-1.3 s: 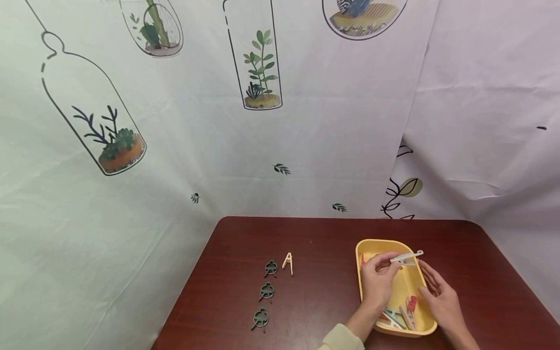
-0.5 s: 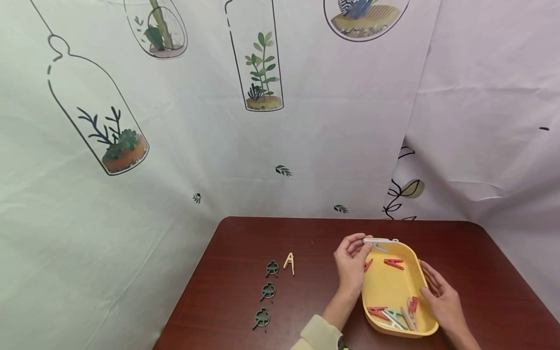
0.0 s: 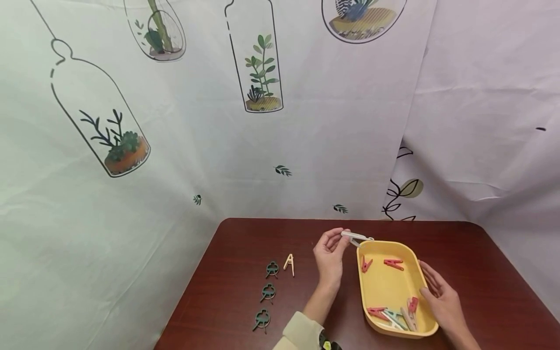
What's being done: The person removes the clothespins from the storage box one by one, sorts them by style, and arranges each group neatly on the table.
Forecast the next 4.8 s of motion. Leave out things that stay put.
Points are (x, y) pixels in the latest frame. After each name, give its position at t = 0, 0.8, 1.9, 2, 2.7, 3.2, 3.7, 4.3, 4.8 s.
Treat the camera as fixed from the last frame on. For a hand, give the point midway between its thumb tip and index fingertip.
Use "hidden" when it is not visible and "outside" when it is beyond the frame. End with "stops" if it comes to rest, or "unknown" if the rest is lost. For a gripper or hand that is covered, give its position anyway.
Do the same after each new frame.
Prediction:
white clothespin: (357, 238) (309, 251) (290, 282) (290, 283) (290, 289) (290, 293) (293, 295) (289, 293) (288, 292)
left hand: (344, 234) (298, 243) (285, 272) (285, 273) (287, 280) (285, 282) (289, 286) (286, 279) (289, 263)

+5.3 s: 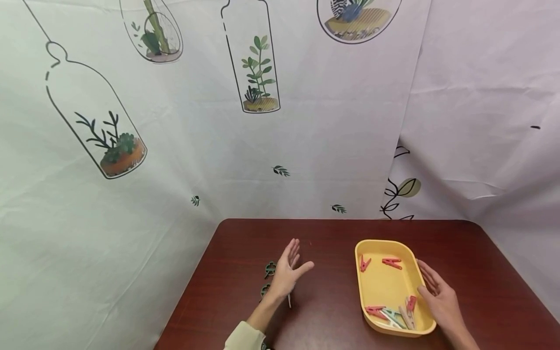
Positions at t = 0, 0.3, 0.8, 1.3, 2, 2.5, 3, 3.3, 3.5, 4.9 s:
pale pink clothespin: (406, 318) (406, 318) (406, 318) (406, 318) (406, 318) (409, 317) (412, 317) (413, 312) (413, 307) (407, 284)
left hand: (300, 253) (320, 251) (366, 263) (392, 281) (404, 307) unknown

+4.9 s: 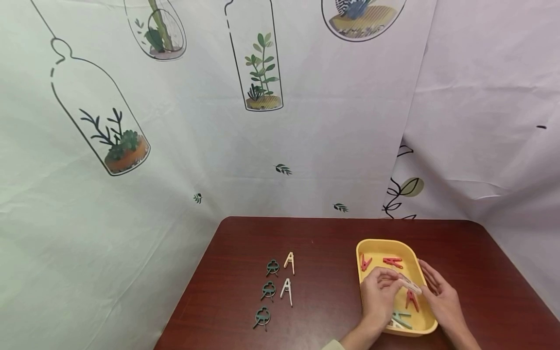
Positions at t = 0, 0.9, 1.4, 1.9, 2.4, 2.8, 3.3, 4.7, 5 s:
pale pink clothespin: (409, 284) (386, 265) (355, 257) (322, 258) (302, 262) (291, 276) (284, 292) (282, 326) (283, 326)
left hand: (401, 281) (377, 271) (347, 266) (314, 267) (292, 270) (279, 276) (271, 291) (270, 333) (271, 335)

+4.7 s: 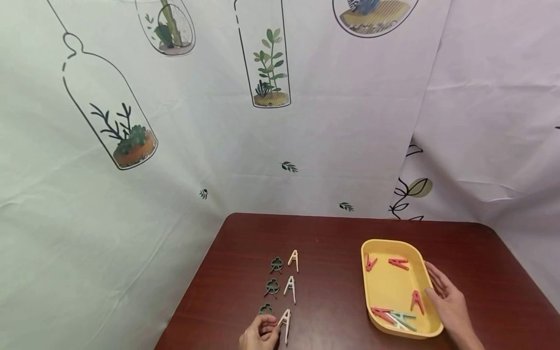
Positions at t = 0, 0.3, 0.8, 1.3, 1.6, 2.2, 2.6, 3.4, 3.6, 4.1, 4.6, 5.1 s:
left hand: (273, 330) (274, 332) (275, 330) (275, 329) (275, 328) (276, 328) (276, 326) (275, 323) (274, 316) (285, 282) (301, 257) (333, 250)

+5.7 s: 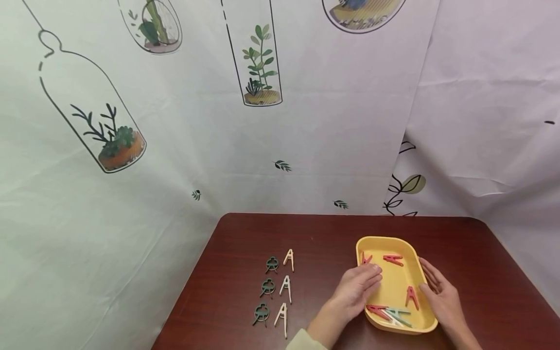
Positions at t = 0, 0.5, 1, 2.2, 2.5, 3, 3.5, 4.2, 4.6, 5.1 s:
mint green clothespin: (397, 315) (397, 315) (397, 315) (402, 314) (403, 314) (418, 306) (411, 288) (404, 286) (405, 282) (405, 280)
left hand: (378, 270) (402, 282) (413, 306) (410, 323) (412, 322) (418, 308) (413, 292) (407, 285) (406, 282) (402, 280)

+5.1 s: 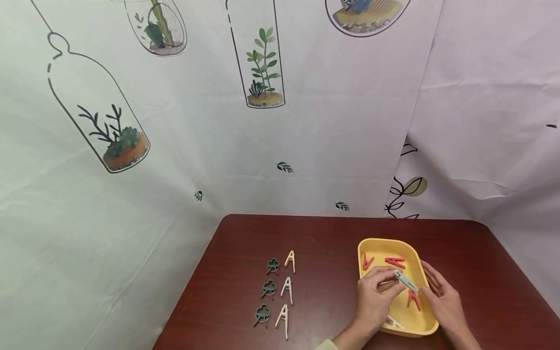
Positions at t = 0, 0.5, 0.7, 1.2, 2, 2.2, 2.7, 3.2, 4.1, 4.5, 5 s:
mint green clothespin: (406, 282) (402, 286) (401, 284) (376, 258) (315, 227) (306, 228) (296, 238) stops
left hand: (404, 282) (400, 281) (397, 279) (370, 254) (307, 227) (297, 229) (287, 238) (284, 242) (283, 232) (294, 220) (319, 216)

